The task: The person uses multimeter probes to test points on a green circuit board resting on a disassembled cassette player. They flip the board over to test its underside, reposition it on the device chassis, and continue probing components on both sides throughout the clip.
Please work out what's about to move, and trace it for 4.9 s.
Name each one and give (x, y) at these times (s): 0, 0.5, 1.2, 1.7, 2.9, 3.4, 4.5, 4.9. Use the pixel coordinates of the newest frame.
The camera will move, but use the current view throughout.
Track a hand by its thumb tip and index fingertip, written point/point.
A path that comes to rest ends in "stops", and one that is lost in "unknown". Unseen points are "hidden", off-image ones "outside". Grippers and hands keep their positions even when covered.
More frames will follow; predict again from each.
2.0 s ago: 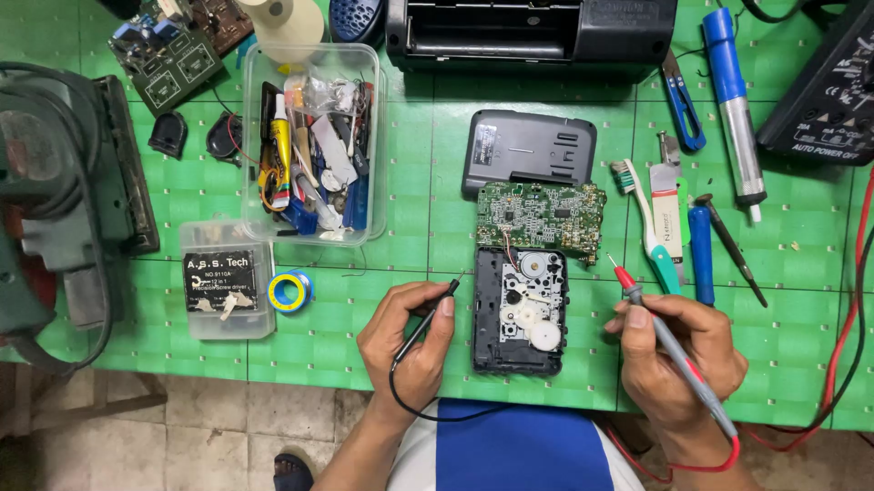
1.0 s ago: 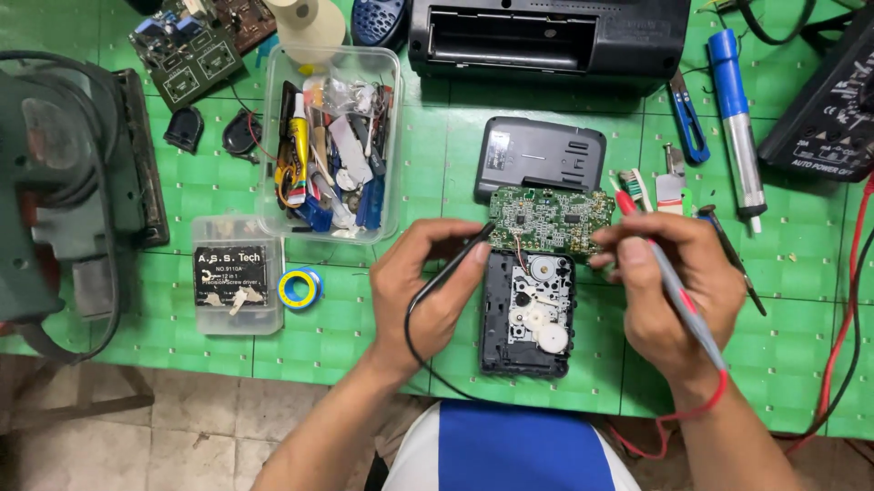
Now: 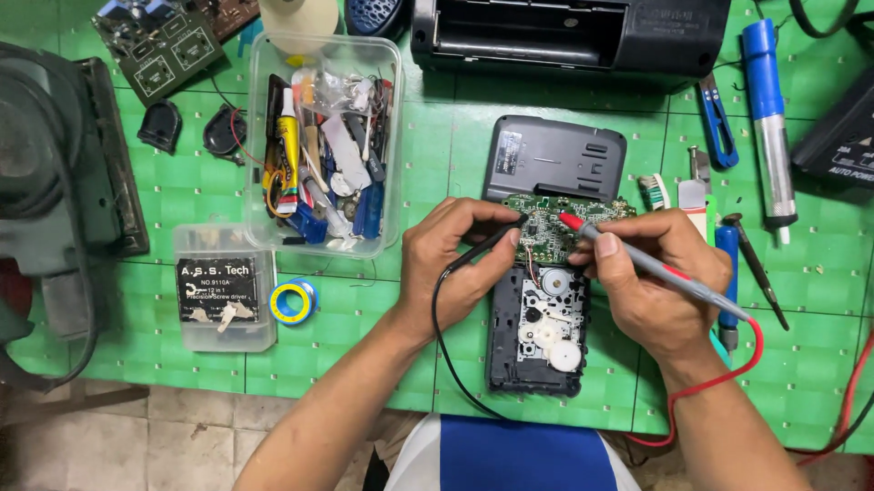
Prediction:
left hand: (513, 231)/(514, 219) (515, 235)/(516, 220) (514, 232)/(518, 220) (515, 232)/(517, 220) (517, 233)/(519, 220) (520, 233)/(521, 220) (525, 232)/(528, 219) (527, 232)/(535, 217)

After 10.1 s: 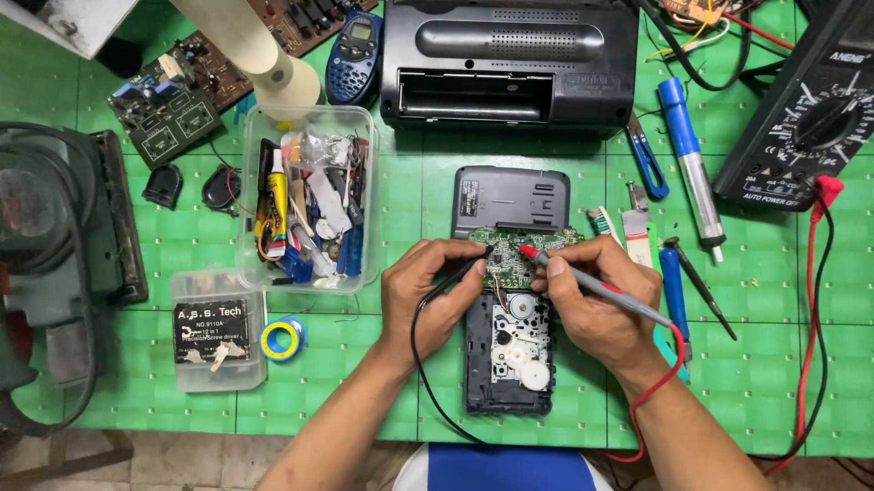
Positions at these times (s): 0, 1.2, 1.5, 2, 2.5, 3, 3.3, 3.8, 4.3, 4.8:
red and gray multimeter probe: (591, 282) (580, 281) (572, 282) stops
left hand: (482, 263)/(483, 252) (467, 253)/(467, 244) stops
right hand: (555, 256)/(552, 254) (542, 255)/(542, 248) (534, 255)/(531, 246) stops

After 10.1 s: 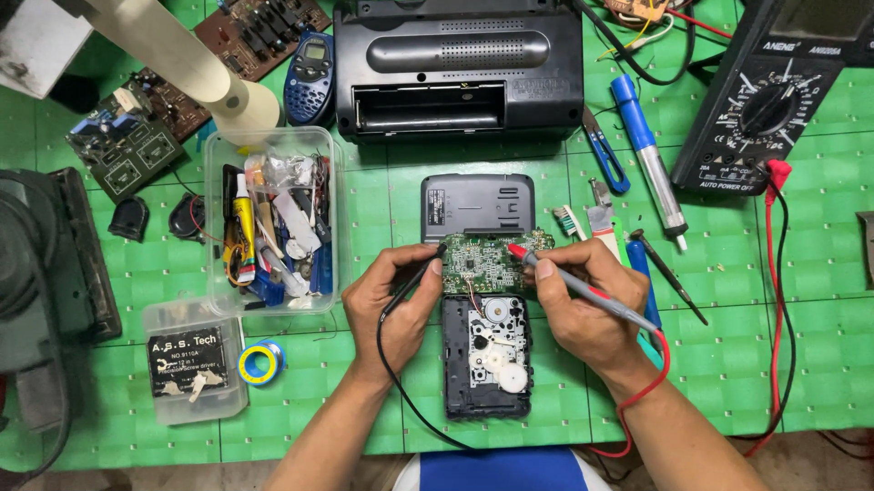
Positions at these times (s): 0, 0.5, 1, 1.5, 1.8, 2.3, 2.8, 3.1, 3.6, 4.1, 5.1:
black multimeter probe: (414, 280) (408, 285) (409, 281) (449, 268) (445, 277) (449, 280) stops
red and gray multimeter probe: (580, 286) (575, 269) (581, 280) (576, 284) stops
left hand: (436, 263)/(431, 255) (434, 263)/(429, 256) (433, 261)/(428, 255) (476, 250)/(476, 240) (473, 255)/(473, 246) (474, 259)/(474, 252) stops
right hand: (543, 256)/(542, 254) (541, 241)/(539, 237) (547, 248)/(544, 248) (539, 255)/(538, 253) (540, 255)/(539, 253) (533, 254)/(533, 254) (530, 254)/(530, 252) (531, 254)/(530, 252) (529, 255)/(527, 253) (533, 254)/(531, 252) (536, 255)/(534, 255)

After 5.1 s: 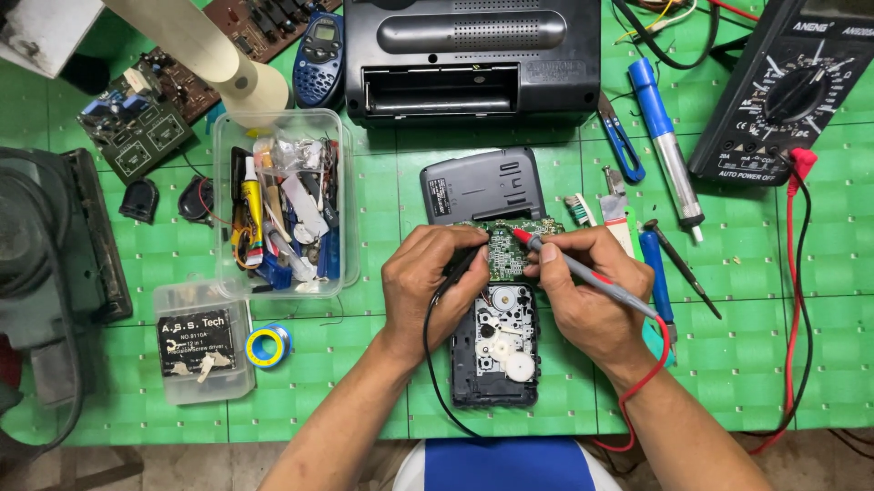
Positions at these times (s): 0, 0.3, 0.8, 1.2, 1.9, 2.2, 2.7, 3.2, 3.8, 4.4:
black multimeter probe: (460, 269) (456, 270) (426, 279) (392, 340) (393, 330) (388, 325) (381, 323) (389, 321) (400, 319) (404, 270)
red and gray multimeter probe: (582, 271) (605, 276) (688, 281) (730, 385) (660, 396) (663, 397) (669, 392) (656, 367) (619, 302) (610, 266)
left hand: (485, 246)/(488, 244) (481, 245)/(484, 242) (456, 252)/(452, 245) (413, 315)/(410, 304) (412, 308)/(404, 298) (410, 301)/(399, 289) (397, 299)/(384, 295) (402, 298)/(395, 288) (398, 305)/(412, 284) (415, 279)/(425, 261)
right hand: (547, 243)/(545, 243) (566, 245)/(563, 242) (661, 244)/(663, 234) (695, 349)/(679, 327) (628, 387)/(611, 371) (633, 405)/(615, 355) (649, 385)/(641, 338) (628, 337)/(627, 317) (649, 294)/(595, 255) (605, 316)/(582, 254)

